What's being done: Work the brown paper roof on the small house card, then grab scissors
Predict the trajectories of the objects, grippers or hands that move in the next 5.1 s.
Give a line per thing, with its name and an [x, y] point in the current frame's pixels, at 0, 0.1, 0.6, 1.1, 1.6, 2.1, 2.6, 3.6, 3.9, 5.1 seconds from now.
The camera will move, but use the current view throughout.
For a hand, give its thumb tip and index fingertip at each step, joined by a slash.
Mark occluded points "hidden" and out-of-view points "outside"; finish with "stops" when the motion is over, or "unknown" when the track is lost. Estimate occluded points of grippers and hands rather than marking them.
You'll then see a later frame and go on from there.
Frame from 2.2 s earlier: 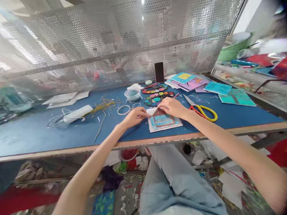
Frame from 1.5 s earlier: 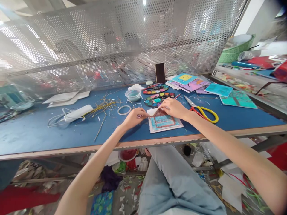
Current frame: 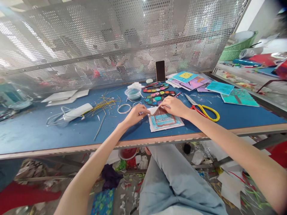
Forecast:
right hand: [165, 106]/[159, 107] [165, 106]/[159, 107] [165, 106]/[159, 108] [164, 105]/[159, 107] [165, 105]/[159, 107] [164, 105]/[159, 107] [164, 106]/[159, 108] [167, 99]/[161, 101] [165, 103]/[159, 107] [164, 105]/[159, 107]

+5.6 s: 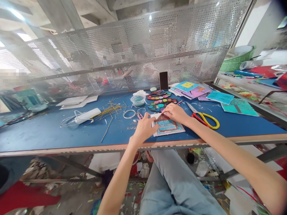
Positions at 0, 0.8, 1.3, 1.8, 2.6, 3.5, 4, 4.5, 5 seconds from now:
red and yellow handled scissors: [203, 117] [203, 117] [203, 117] [195, 116] hidden [168, 114] [166, 113] [167, 113] [172, 107]
thin straw stick: [159, 117] [159, 116] [153, 102] [142, 100] [143, 98] [146, 103] stops
left hand: [156, 123]/[156, 122] [150, 119]/[153, 121] [149, 105]/[150, 105] [141, 99]/[139, 100] [141, 101]/[140, 101] [145, 103]/[144, 106] [145, 104]/[143, 108] [146, 105]/[144, 108] [146, 105]/[146, 106]
right hand: [167, 111]/[162, 114] [166, 111]/[162, 113] [172, 98]/[166, 96] [197, 118]/[203, 119] unknown

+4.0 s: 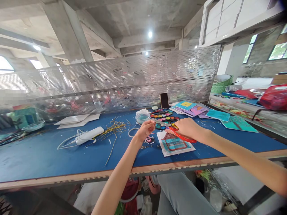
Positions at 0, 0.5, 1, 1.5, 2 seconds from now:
red and yellow handled scissors: [176, 130] [176, 130] [181, 124] [198, 131] [208, 127]
left hand: [155, 122]/[152, 125] [156, 122]/[153, 125] [156, 122]/[154, 123] [158, 120]/[154, 122] [156, 119]/[155, 120]
right hand: [166, 130]/[179, 131] [173, 127]/[180, 130] [171, 124]/[185, 129] [186, 128]/[203, 133] [197, 124]/[212, 129]

